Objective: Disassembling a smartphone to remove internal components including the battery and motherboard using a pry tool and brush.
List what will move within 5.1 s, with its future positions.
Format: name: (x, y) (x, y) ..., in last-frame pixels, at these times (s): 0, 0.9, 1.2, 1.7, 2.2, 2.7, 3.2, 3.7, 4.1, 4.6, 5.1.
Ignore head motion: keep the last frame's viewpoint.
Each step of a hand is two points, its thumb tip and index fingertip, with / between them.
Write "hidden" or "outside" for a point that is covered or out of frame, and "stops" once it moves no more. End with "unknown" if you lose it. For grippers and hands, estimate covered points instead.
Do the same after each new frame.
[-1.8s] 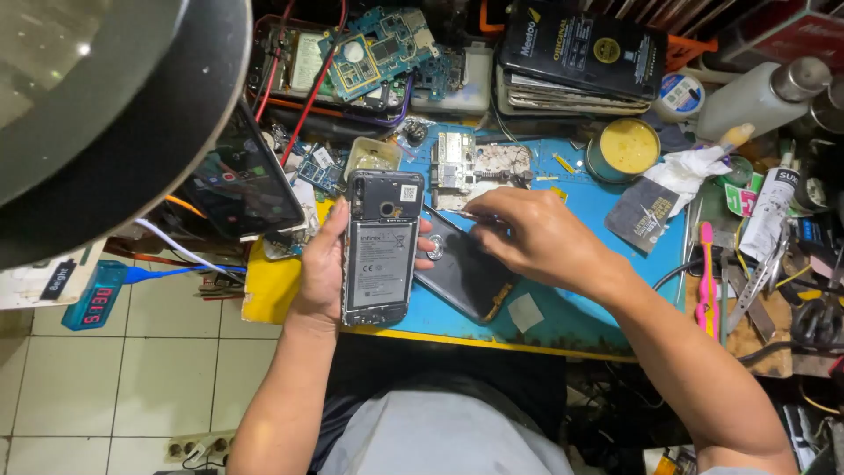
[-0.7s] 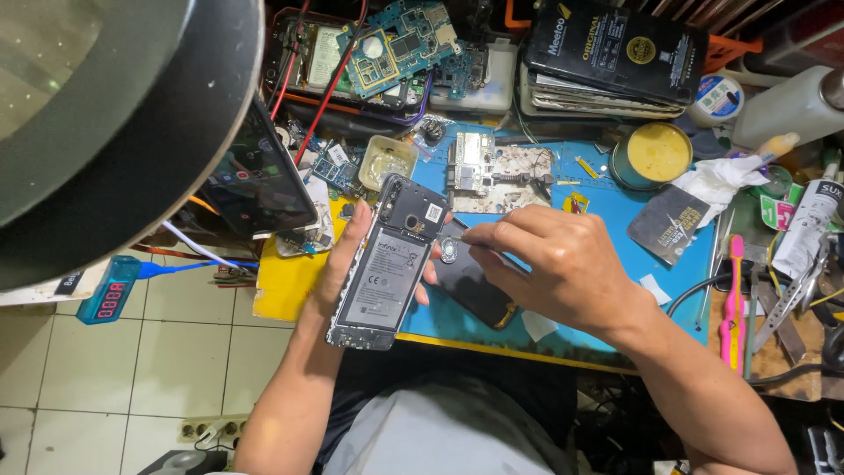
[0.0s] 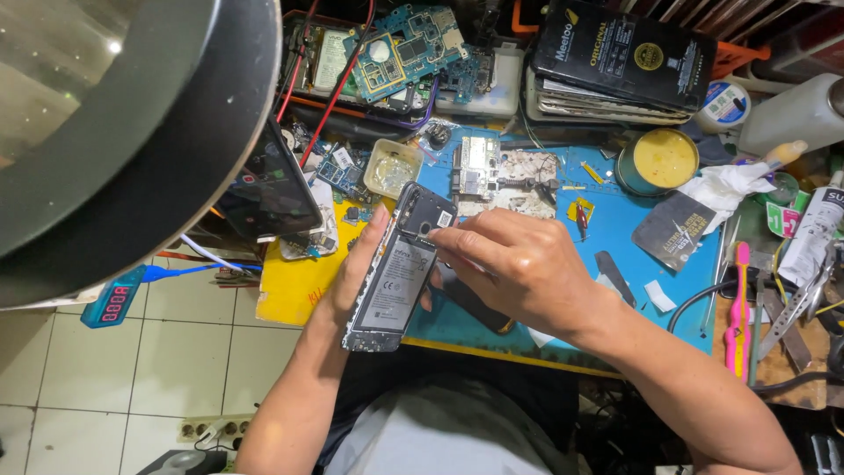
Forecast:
precision screwdriver: (435, 239) (457, 240) (452, 241) (477, 246) (459, 241) (456, 241) (488, 255) (494, 248) (499, 242) (505, 235) (485, 228)
black plastic motherboard cover: (426, 214) (439, 213) (438, 213) (441, 212) (439, 212) (435, 210) (428, 210) (425, 210) (424, 212) (425, 223) (437, 236)
left hand: (390, 205)/(457, 244) (412, 219)/(441, 234) (412, 219)/(450, 236) (409, 219)/(449, 240) (409, 216)/(453, 238) (401, 214)/(452, 236) (382, 204)/(453, 219) (384, 204)/(448, 219) (376, 205)/(443, 218) (378, 211)/(451, 233) (394, 215)/(470, 234)
right hand: (446, 245)/(436, 243) (466, 237)/(502, 255) (470, 236)/(490, 248) (465, 250)/(477, 230) (468, 240)/(474, 235) (464, 240)/(471, 237) (485, 258)/(503, 253) (497, 268)/(466, 265) (500, 283)/(461, 257) (489, 241)/(483, 218) (479, 231)/(467, 216)

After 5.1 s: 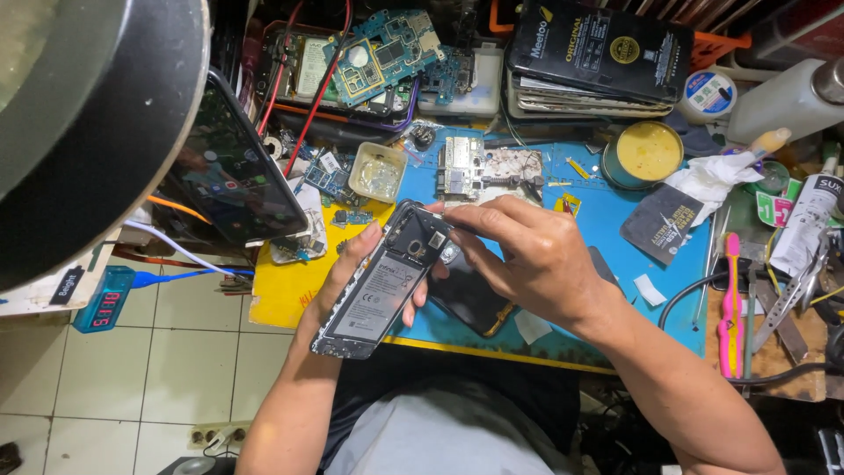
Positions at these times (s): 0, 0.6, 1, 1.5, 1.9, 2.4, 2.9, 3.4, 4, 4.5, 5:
opened smartphone with exposed battery: (381, 281) (396, 283) (406, 288) (408, 288) (406, 287) (404, 287) (403, 286) (398, 283) (397, 213) (406, 200) (422, 225)
precision screwdriver: (462, 226) (458, 222) (466, 219) (468, 219) (485, 225) (467, 218) (473, 226) (472, 223) hidden hidden hidden
black plastic motherboard cover: (418, 235) (429, 235) (438, 236) (440, 236) (438, 234) (435, 234) (436, 234) (432, 234) (428, 152) (439, 144) (465, 173)
left hand: (373, 215)/(451, 232) (397, 240)/(448, 215) (416, 243)/(448, 206) (420, 246)/(449, 207) (414, 239)/(450, 206) (412, 239)/(451, 209) (411, 239)/(451, 207) (397, 239)/(447, 206) (370, 144)/(456, 139) (391, 135)/(463, 153) (416, 172)/(474, 192)
right hand: (456, 228)/(443, 214) (469, 229)/(456, 221) (480, 222)/(510, 250) (474, 220)/(499, 233) (465, 222)/(488, 219) (470, 214)/(499, 230) (470, 223)/(475, 216) (473, 218)/(487, 224) (490, 261)/(477, 254) (482, 255)/(474, 255) (476, 206)/(486, 167)

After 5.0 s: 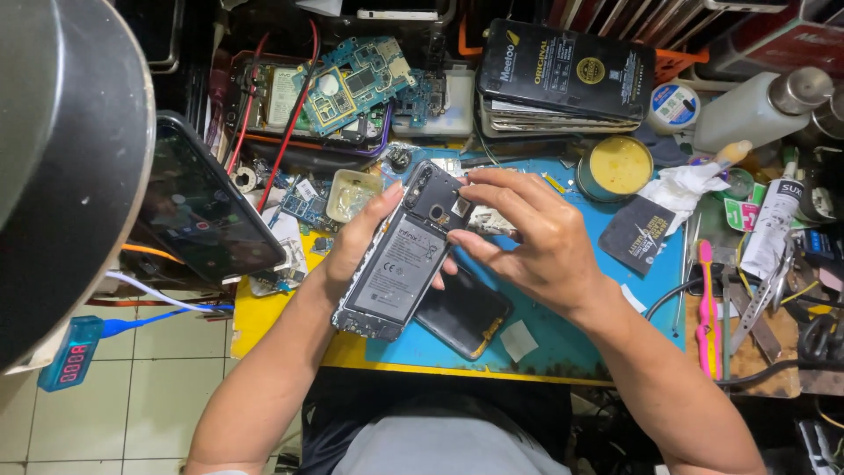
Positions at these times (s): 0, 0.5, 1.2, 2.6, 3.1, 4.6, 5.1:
opened smartphone with exposed battery: (401, 251) (408, 249) (418, 254) stops
precision screwdriver: hidden hidden hidden (476, 255) (479, 253) hidden (593, 294)
left hand: (391, 198)/(451, 214) (401, 186)/(460, 202) (411, 199)/(467, 215) (416, 203)/(462, 215) (422, 205)/(454, 210) (429, 229)/(457, 229) (422, 227)/(462, 216)
right hand: (453, 230)/(460, 193) (464, 223)/(457, 215) (461, 224)/(460, 214) (460, 228)/(461, 220) (459, 231)/(466, 226) (461, 233)/(460, 194) (515, 200)/(503, 179)

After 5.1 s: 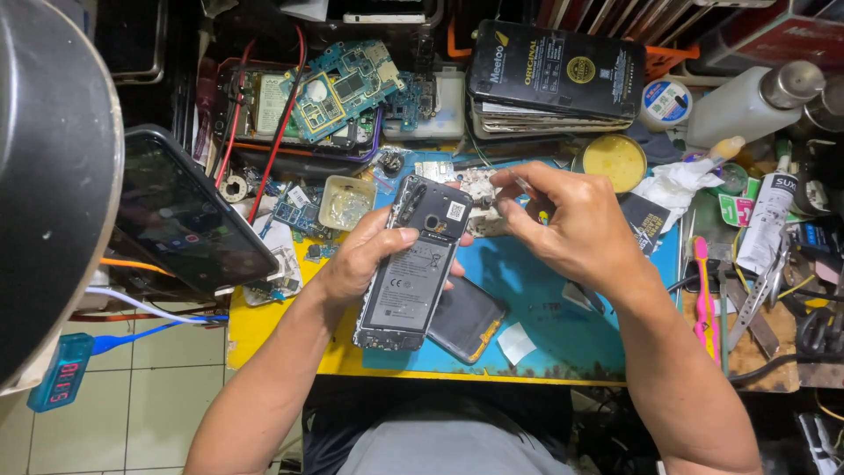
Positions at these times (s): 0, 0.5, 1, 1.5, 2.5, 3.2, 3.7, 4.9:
opened smartphone with exposed battery: (414, 264) (411, 262) (415, 266) (380, 313) (388, 283) (384, 268) (382, 267) (367, 244)
precision screwdriver: (589, 297) (503, 204) (493, 210) (471, 247) (485, 226) (479, 227) (475, 223) (489, 272)
black plastic motherboard cover: (435, 208) (437, 209) (440, 213) (410, 251) (424, 217) (422, 219) (419, 217) (393, 190)
left hand: (414, 234)/(455, 222) (413, 218)/(459, 212) (422, 236)/(455, 231) (403, 266)/(428, 262) (418, 236)/(436, 206) (389, 201)/(441, 251) (388, 196)/(437, 249) (345, 183)/(419, 170)
right hand: (509, 203)/(496, 182) (497, 211)/(477, 183) (495, 214)/(489, 211) (461, 252)/(471, 237) (473, 232)/(475, 214) (473, 231)/(484, 224) (470, 224)/(480, 221) (437, 296)/(434, 298)

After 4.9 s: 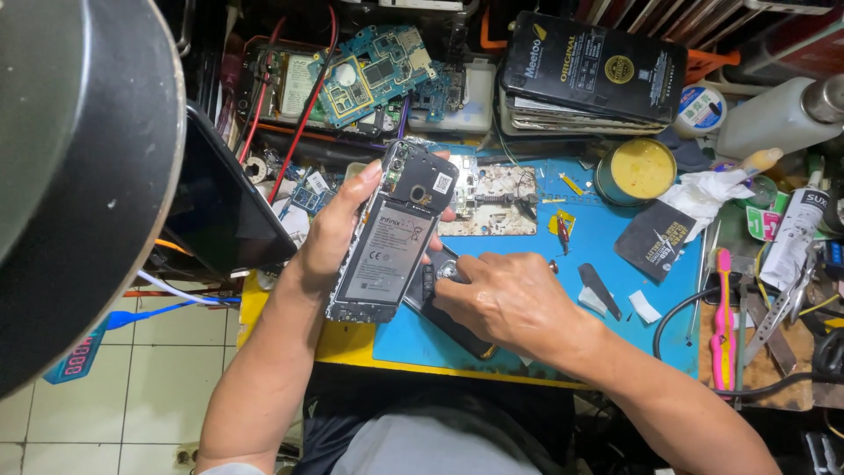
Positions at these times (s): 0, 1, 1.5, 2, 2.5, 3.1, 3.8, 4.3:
opened smartphone with exposed battery: (392, 232) (411, 254) (415, 252) (412, 249) (383, 219) (445, 221) (462, 218) (470, 214)
precision screwdriver: (508, 269) (508, 270) (530, 266) (584, 226) (509, 246) (603, 226) (615, 204) (626, 197)
black plastic motherboard cover: (422, 178) (450, 201) (458, 202) (494, 177) (450, 266) hidden hidden hidden
left hand: (375, 168)/(449, 160) (410, 195)/(469, 222) (425, 203)/(461, 226) (414, 176)/(449, 230) (338, 152)/(420, 136) (414, 155)/(491, 178) (434, 192)/(465, 174) (446, 163)/(517, 167)
right hand: (454, 289)/(450, 292) (465, 233)/(468, 197) (475, 231)/(473, 213) (536, 187)/(526, 188) (476, 249)/(479, 255) (514, 190)/(513, 169) (518, 188)/(516, 182) (520, 192)/(522, 185)

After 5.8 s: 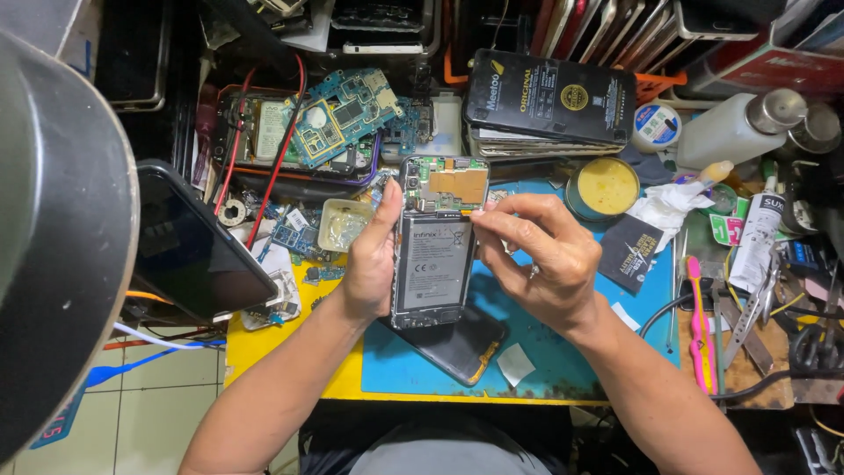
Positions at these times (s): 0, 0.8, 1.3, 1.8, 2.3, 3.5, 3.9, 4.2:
opened smartphone with exposed battery: (437, 243) (428, 276) (484, 293) (457, 300) (485, 303) (486, 309) (488, 313) (484, 304)
precision screwdriver: (531, 269) (568, 291) (599, 259) stops
pink and yellow toothbrush: (700, 325) (700, 325) (700, 325) (690, 270) (721, 300) (641, 290) (585, 292) (600, 287)
left hand: (402, 188)/(476, 200) (452, 251)/(454, 252) (512, 280)/(521, 273) (485, 284)/(495, 283) (516, 292)/(526, 280) (517, 301)/(525, 298) (519, 304)/(535, 297) (515, 298)/(526, 295)
right hand: (481, 218)/(471, 219) (521, 300)/(515, 274) (724, 300)/(730, 277) (663, 287)/(679, 276) (693, 309)/(697, 290) (620, 318)/(611, 295) (565, 320)/(545, 296) (586, 320)/(561, 294)

